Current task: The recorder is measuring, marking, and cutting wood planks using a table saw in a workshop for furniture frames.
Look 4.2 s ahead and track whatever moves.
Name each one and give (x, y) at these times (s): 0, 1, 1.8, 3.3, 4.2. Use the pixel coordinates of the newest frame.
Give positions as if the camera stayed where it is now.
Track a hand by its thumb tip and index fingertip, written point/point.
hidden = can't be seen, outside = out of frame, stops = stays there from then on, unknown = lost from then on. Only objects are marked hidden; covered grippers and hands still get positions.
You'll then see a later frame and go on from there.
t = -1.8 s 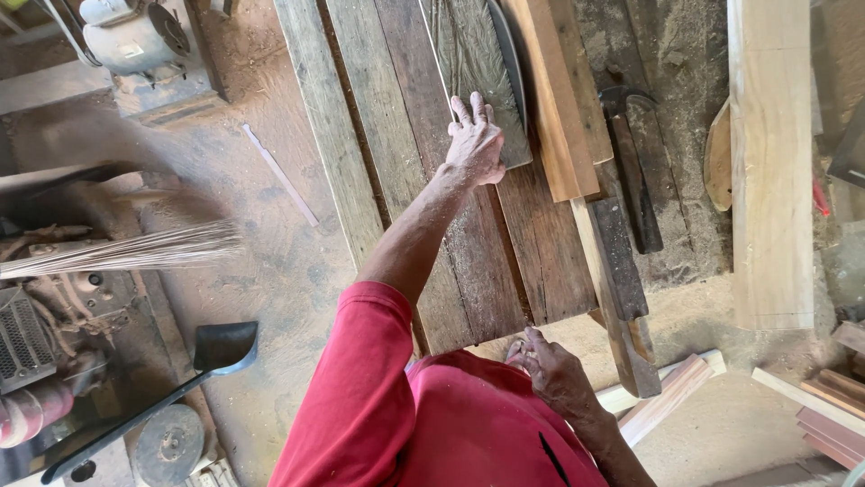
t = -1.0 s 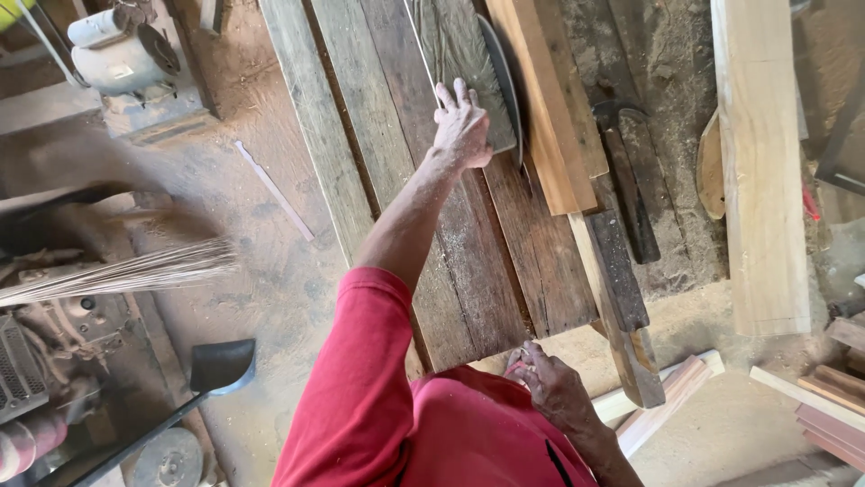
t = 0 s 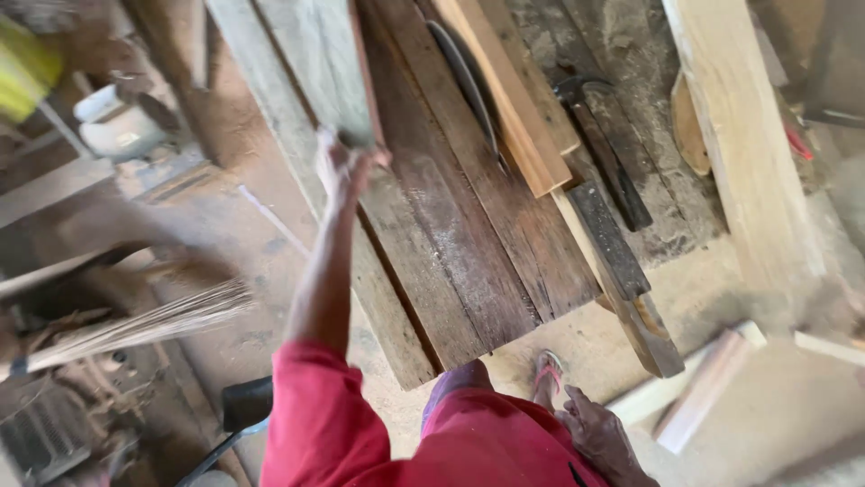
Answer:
weathered grey plank with reddish edge: (331, 57) (468, 315) (521, 316) (604, 272) (608, 256)
left hand: (374, 152)/(338, 124) (551, 429)/(517, 375) (557, 354)/(499, 308) (590, 229)/(556, 204) (596, 217)/(558, 190)
right hand: (562, 415)/(569, 389) (537, 456)/(542, 389) (583, 438)/(592, 414) (660, 412)/(661, 376) (660, 395)/(659, 359)

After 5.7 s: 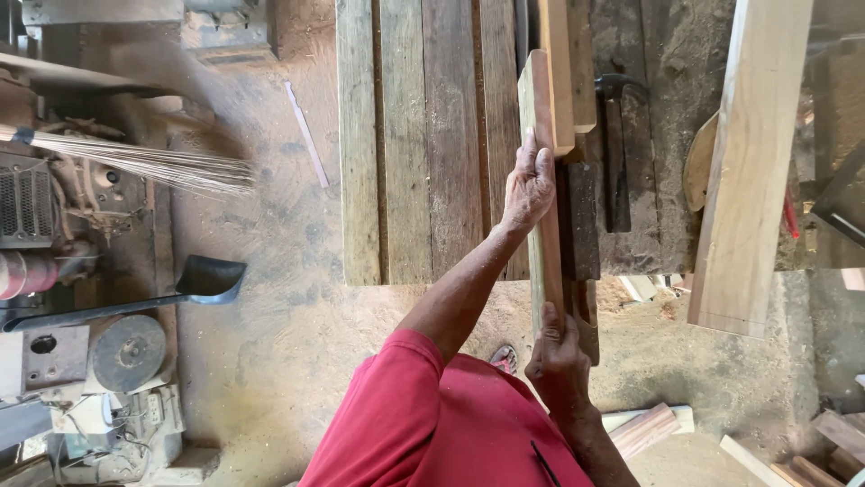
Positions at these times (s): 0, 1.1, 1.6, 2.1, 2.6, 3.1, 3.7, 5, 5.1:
weathered grey plank with reddish edge: (543, 203) (541, 183) (541, 177) (534, 165) (531, 154) (537, 147) (537, 142) (524, 124) (523, 124)
left hand: (546, 152)/(529, 127) (539, 208)/(533, 192) (548, 207)/(528, 179) (544, 195)/(525, 170) (544, 187)/(524, 161) (547, 181)/(526, 157) (513, 304)/(545, 233) (540, 279)/(549, 223) (540, 273)/(549, 222)
right hand: (543, 332)/(554, 301) (545, 325)/(559, 291) (540, 315)/(554, 278) (534, 300)/(547, 266) (534, 291)/(546, 257) (537, 286)/(552, 253) (531, 291)/(554, 252) (521, 279)/(543, 247) (520, 278)/(542, 246)

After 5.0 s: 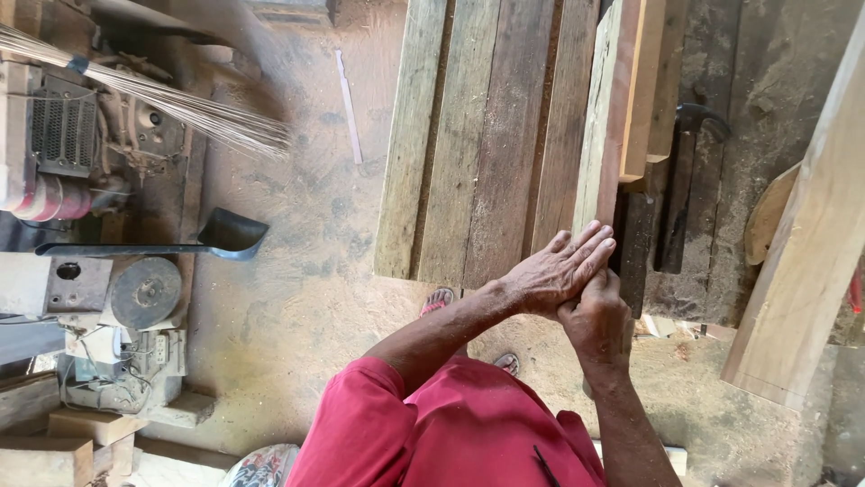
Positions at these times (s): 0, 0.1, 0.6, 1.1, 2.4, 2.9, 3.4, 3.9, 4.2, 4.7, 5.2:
weathered grey plank with reddish edge: (604, 129) (603, 128) (622, 138) (633, 120) (631, 126) (626, 130) (634, 126) (638, 117) (629, 132) (631, 149) (628, 140)
curved wooden push stick: (770, 212) (770, 212) (770, 212) (770, 212) (848, 193) (856, 270) outside (798, 477) (694, 400) (653, 393) (629, 364)
wide pale wooden board: (820, 230) (820, 230) (820, 230) outside (760, 233) stops
left hand: (585, 293)/(608, 237) (585, 287)/(608, 237) (584, 294)/(624, 239) (593, 306)/(620, 228) (592, 301)/(628, 208) (596, 289)/(632, 206) (600, 290)/(642, 214) (607, 293)/(640, 209) (611, 289)/(635, 201) (598, 277)/(640, 198) (595, 274)/(637, 194)
right hand: (566, 289)/(597, 261) (565, 289)/(596, 260) (596, 300)/(614, 271) (769, 282)/outside (806, 289)/(839, 241) (818, 330)/(845, 310) outside outside outside/(717, 471) (640, 479)/(686, 455) (612, 447)/(664, 429)

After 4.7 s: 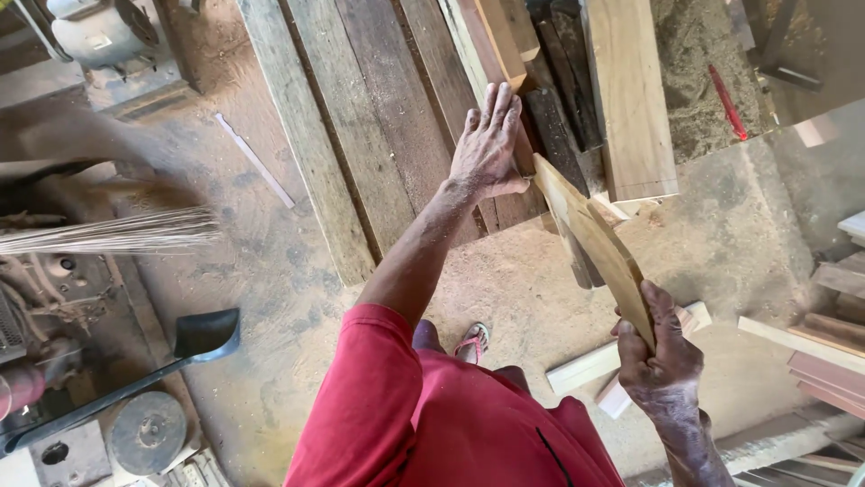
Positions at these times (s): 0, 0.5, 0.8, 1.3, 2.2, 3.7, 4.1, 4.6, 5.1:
weathered grey plank with reddish edge: (480, 57) (471, 48) (470, 49) (456, 44) (455, 58) (452, 60) (450, 57) stops
curved wooden push stick: (601, 246) (574, 236) (568, 230) (550, 222) (539, 210) (527, 181) (523, 173) (520, 163) (518, 154)
left hand: (517, 183)/(511, 95) (514, 182)/(508, 94) (518, 183)/(505, 93) (508, 167)/(501, 88) (356, 224)/(317, 208) stops
right hand: (630, 323)/(650, 279) (599, 314)/(628, 272) (591, 311)/(624, 262) (578, 302)/(600, 252) (571, 287)/(597, 236) (564, 257)/(591, 204) (561, 247)/(586, 193) (559, 239)/(585, 184) (556, 229)/(577, 171)

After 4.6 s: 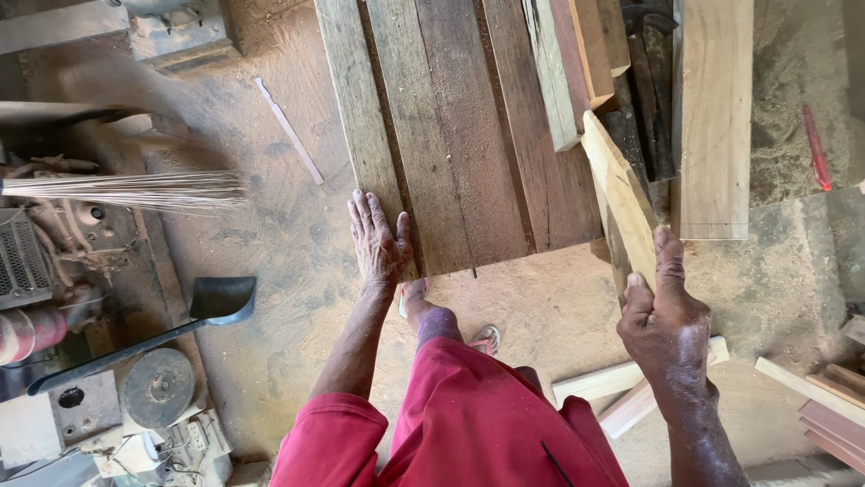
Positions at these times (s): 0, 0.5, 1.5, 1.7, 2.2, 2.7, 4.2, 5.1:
weathered grey plank with reddish edge: (556, 62) (555, 60) (554, 56) (557, 53) (555, 43) (551, 38) (544, 30) (537, 33)
curved wooden push stick: (622, 198) (620, 187) (615, 168) (618, 164) (615, 153) (611, 141) (607, 107) (600, 93)
right hand: (637, 279)/(685, 229) (635, 268)/(676, 214) (633, 246)/(677, 192) (634, 242)/(681, 188) (630, 232)/(671, 173) (627, 217)/(667, 161) (628, 181)/(661, 122) (626, 160)/(655, 102)

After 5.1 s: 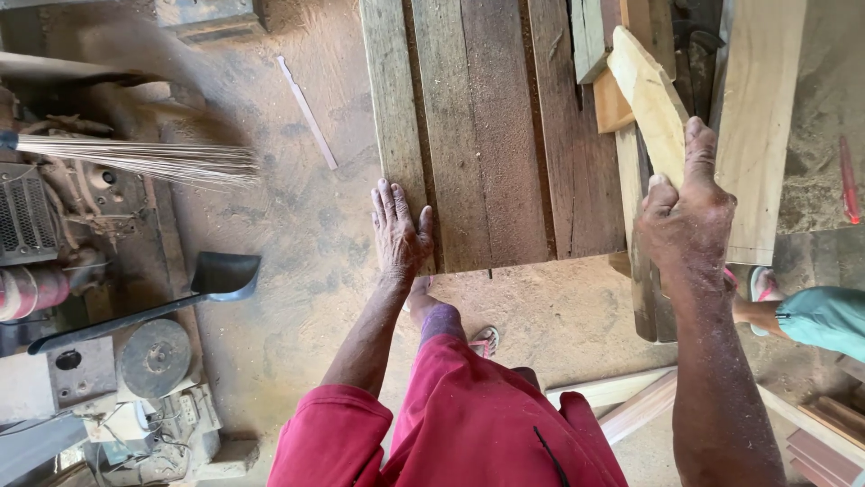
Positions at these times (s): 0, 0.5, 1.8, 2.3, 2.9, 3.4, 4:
weathered grey plank with reddish edge: (593, 34) (599, 45) (593, 31) (591, 15) outside outside outside
curved wooden push stick: (651, 101) (656, 89) (657, 65) (658, 50) outside outside outside
left hand: (428, 210)/(392, 185) (430, 208)/(395, 184) (431, 207)/(395, 182) (433, 205)/(396, 180) (433, 201)/(398, 172) (431, 196)/(396, 166) (418, 195)/(397, 169)
right hand: (669, 172)/(709, 116) (671, 166)/(723, 111) (674, 131)/(718, 74) (676, 114)/(717, 49) (674, 64)/outside outside outside

